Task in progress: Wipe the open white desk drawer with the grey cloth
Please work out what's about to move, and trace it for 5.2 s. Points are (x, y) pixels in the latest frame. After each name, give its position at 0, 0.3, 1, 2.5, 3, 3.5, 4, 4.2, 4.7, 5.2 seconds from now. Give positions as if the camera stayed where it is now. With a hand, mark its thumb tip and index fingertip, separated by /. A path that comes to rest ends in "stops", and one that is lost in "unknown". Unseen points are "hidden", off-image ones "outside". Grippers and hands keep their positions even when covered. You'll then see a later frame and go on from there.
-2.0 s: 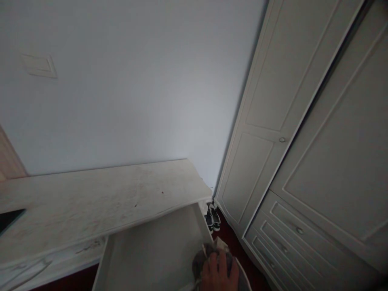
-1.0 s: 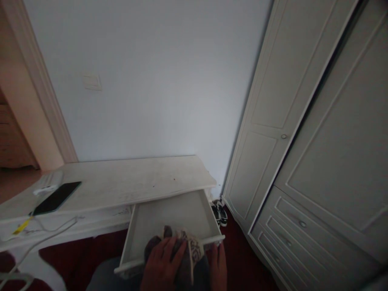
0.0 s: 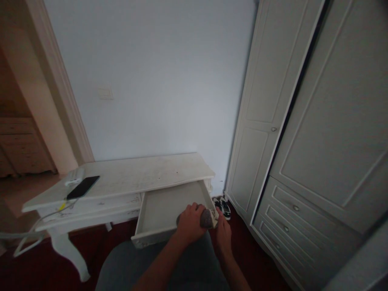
grey patterned cloth: (201, 218) (187, 215) (176, 229) (207, 228) (159, 238) (189, 227) (189, 226) (164, 232) (195, 224) (172, 231)
left hand: (205, 229)/(205, 212) (209, 237)/(211, 212) (159, 236)/(157, 233) (162, 238)/(155, 235) (154, 236)/(152, 236) (162, 237)/(154, 235) (162, 238)/(155, 235) (157, 237)/(154, 235) (162, 237)/(154, 235) (160, 236)/(154, 235)
right hand: (222, 214)/(218, 208) (196, 211)/(196, 197) (162, 245)/(159, 227) (201, 227)/(199, 216) (149, 245)/(154, 225) (180, 231)/(181, 220) (176, 225)/(180, 221) (155, 234)/(158, 219) (186, 230)/(185, 217) (163, 237)/(164, 222)

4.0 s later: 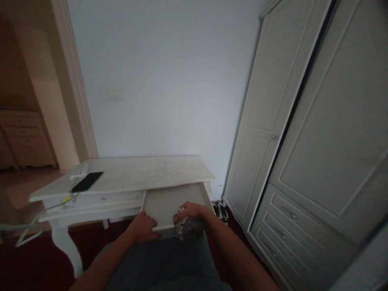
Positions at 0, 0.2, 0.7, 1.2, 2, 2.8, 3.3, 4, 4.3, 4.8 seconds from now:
grey patterned cloth: (187, 225) (163, 229) (193, 223) (171, 228) (187, 226) (202, 224) (168, 230) (163, 233) stops
left hand: (160, 235)/(153, 231) (155, 233)/(152, 232) (160, 234)/(153, 231) (159, 232)/(153, 232) (160, 234)/(154, 231) (160, 234)/(153, 232) (157, 233)/(152, 232) (153, 232)/(150, 233) stops
right hand: (175, 222)/(178, 219) (154, 230)/(157, 215) (184, 228)/(184, 216) (162, 233)/(163, 219) (174, 227)/(178, 220) (191, 219)/(193, 216) (158, 226)/(162, 219) (154, 229)/(156, 221) stops

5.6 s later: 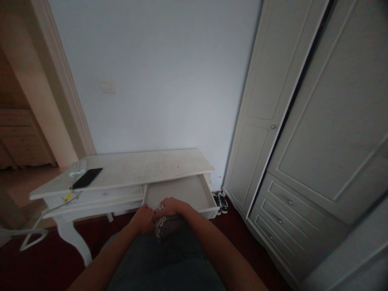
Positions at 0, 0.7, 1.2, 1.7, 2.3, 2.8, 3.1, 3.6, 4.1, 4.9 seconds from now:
grey patterned cloth: (166, 222) (184, 217) (179, 220) (168, 223) (180, 219) (180, 218) (198, 213) (195, 211) (163, 218) (220, 191)
right hand: (155, 220)/(159, 212) (175, 217)/(176, 210) (169, 219)/(170, 211) (160, 220)/(161, 211) (170, 216)/(172, 209) (171, 215)/(173, 209) (188, 205)/(192, 200) (190, 211)/(192, 202) (159, 233)/(160, 210) (219, 191)/(220, 181)

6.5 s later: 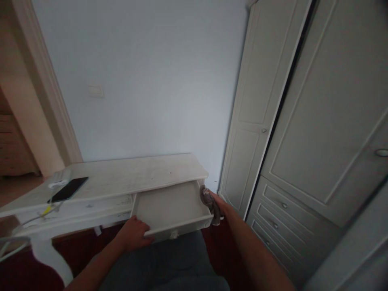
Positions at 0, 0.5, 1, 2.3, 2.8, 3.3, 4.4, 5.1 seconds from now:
grey patterned cloth: (211, 205) (193, 217) (165, 226) (151, 228) (151, 226) (150, 226) (154, 229) (157, 227)
right hand: (206, 192)/(204, 199) (189, 226)/(185, 208) (164, 239)/(161, 215) (143, 244)/(148, 219) (143, 242)/(147, 219) (141, 240)/(148, 220) (148, 243)/(151, 219) (148, 245)/(149, 221)

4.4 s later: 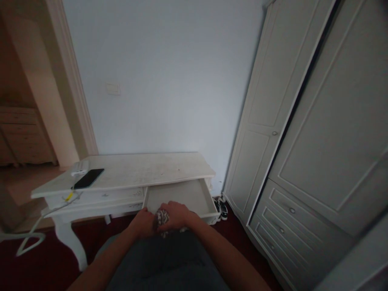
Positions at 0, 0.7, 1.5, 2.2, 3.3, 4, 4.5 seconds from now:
grey patterned cloth: (164, 221) (166, 219) (206, 217) (216, 224) (171, 219) (180, 215) (173, 224)
left hand: (160, 228)/(154, 227) (158, 229)/(155, 227) (163, 228)/(155, 226) (163, 228)/(155, 226) (163, 228)/(161, 221) (174, 220)/(173, 200) (157, 238)/(170, 212)
right hand: (159, 233)/(161, 212) (158, 235)/(159, 213) (199, 228)/(198, 216) (211, 237)/(204, 228) (167, 231)/(168, 211) (176, 221)/(178, 206) (189, 223)/(191, 209)

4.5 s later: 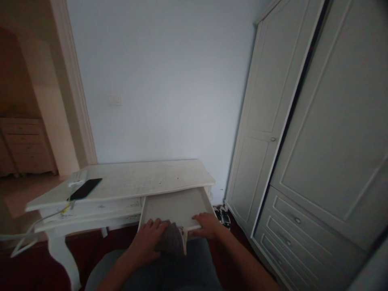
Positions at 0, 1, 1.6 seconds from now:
grey patterned cloth: (171, 238) (159, 243) (152, 238)
left hand: (154, 255)/(168, 225) (147, 255)/(157, 230) (146, 251)/(159, 246)
right hand: (189, 237)/(191, 221) (187, 242)/(191, 232) (187, 242)/(192, 232)

